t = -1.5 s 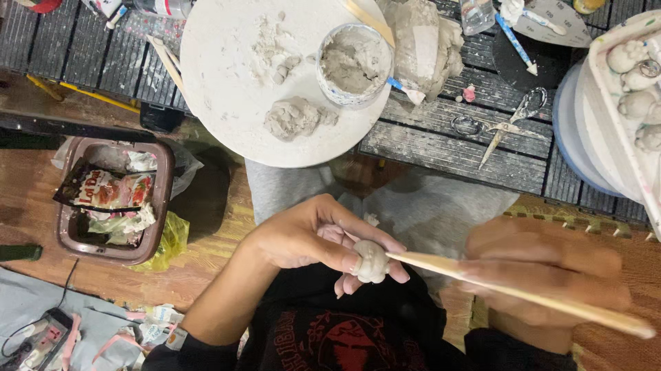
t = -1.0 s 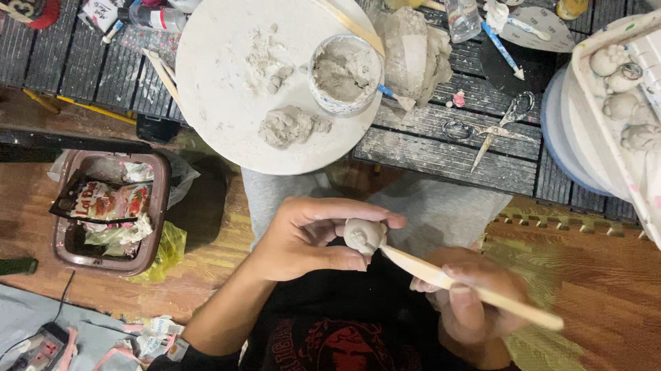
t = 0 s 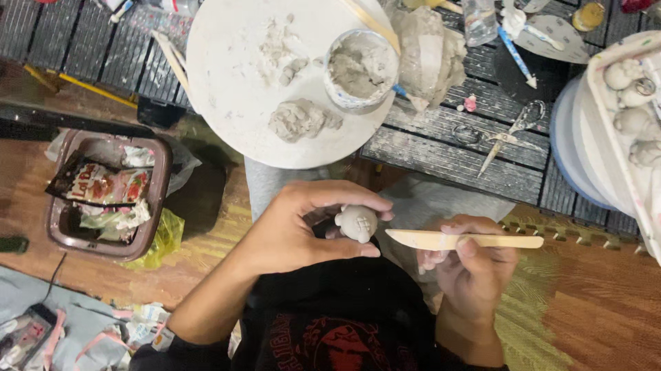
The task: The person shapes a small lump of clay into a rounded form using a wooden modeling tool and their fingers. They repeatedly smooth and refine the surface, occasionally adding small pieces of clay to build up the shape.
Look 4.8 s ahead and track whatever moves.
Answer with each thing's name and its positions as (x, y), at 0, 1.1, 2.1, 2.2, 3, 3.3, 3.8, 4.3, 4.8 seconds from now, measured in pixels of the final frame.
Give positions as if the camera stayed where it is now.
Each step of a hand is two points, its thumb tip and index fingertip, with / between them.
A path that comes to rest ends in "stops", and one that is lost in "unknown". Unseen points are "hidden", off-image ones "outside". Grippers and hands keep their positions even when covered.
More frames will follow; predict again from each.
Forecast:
small rounded gray clay figure: (357, 223) (297, 184) (258, 114) (258, 114) (254, 112) (279, 167) (299, 189) (323, 176) (320, 169)
wooden modeling knife: (464, 241) (429, 185) (389, 143) (389, 139) (461, 161) (467, 165) (441, 166) (485, 154) (414, 213)
left hand: (367, 255)/(379, 211) (303, 210)/(309, 168) (265, 154)/(225, 55) (258, 153)/(220, 74) (268, 143)/(259, 106) (276, 200)/(286, 158) (297, 232)/(307, 182) (317, 202)/(331, 140) (292, 171)/(316, 146)
right hand: (467, 243)/(452, 230) (419, 184)/(418, 172) (381, 173)/(386, 145) (381, 167)/(383, 140) (489, 164)/(475, 170) (518, 147)/(500, 161) (479, 133)/(468, 159) (527, 124)/(509, 148) (431, 234)/(432, 215)

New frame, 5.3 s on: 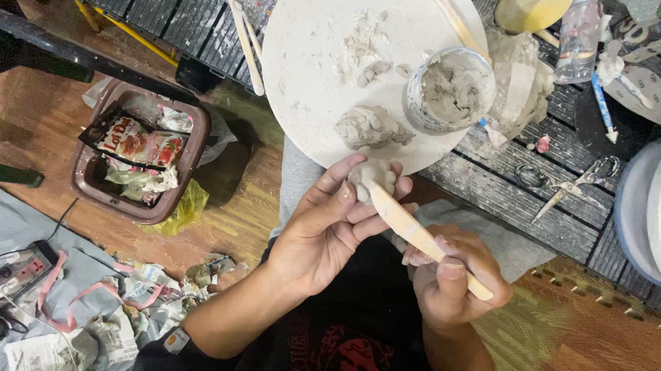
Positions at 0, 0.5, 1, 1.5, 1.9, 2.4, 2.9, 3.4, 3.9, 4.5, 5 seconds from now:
small rounded gray clay figure: (372, 179) (374, 182) (377, 185) (381, 190) (383, 188) (382, 192) (385, 215) (387, 223) (386, 226) (386, 229) (380, 230)
wooden modeling knife: (429, 242) (418, 251) (411, 258) (410, 261) (413, 258) (411, 260) (440, 266) (442, 267) (441, 267) (443, 270) (445, 276)
left hand: (344, 189)/(365, 157) (348, 192)/(363, 161) (362, 200)/(367, 157) (368, 205)/(371, 163) (350, 201)/(370, 163) (364, 204)/(375, 161) (381, 243)/(368, 191) (383, 254)/(369, 201) (380, 256)/(366, 203) (381, 263)/(366, 208) (379, 269)/(369, 207)
right hand: (453, 265)/(453, 241) (437, 274)/(429, 250) (421, 286)/(422, 255) (423, 288)/(424, 257) (426, 289)/(433, 260) (426, 291)/(432, 264) (467, 300)/(460, 269) (477, 292)/(456, 271) (480, 292)/(456, 271) (480, 293)/(458, 271) (471, 303)/(461, 277)

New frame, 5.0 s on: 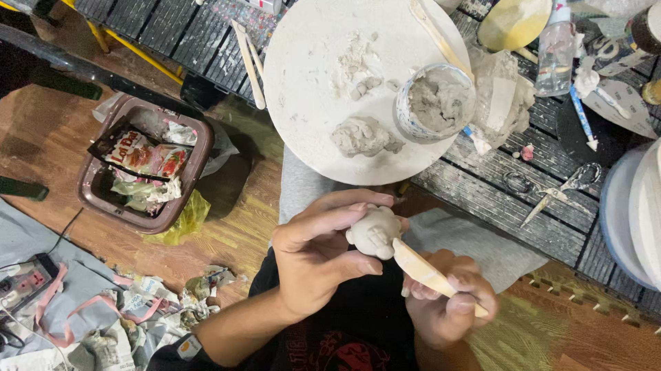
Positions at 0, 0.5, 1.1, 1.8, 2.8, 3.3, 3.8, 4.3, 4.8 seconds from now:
small rounded gray clay figure: (374, 231) (367, 228) (368, 224) (371, 227) (312, 167) (322, 178) (301, 125) (312, 126) (312, 126)
wooden modeling knife: (439, 279) (454, 270) (439, 276) (445, 272) (450, 183) (429, 160) (417, 153) (410, 141) (410, 141)
left hand: (373, 270)/(363, 209) (380, 270)/(360, 207) (362, 256)/(362, 197) (345, 242)/(369, 199) (314, 200)/(309, 142) (339, 200)/(328, 151) (312, 148)/(301, 106) (313, 160)/(304, 100) (317, 170)/(304, 106)
right hand: (465, 305)/(455, 280) (480, 302)/(464, 275) (477, 290)/(454, 273) (481, 285)/(456, 276) (451, 185)/(455, 174) (422, 173)/(433, 154) (411, 189)/(441, 163) (391, 161)/(401, 138) (397, 158)/(407, 148)

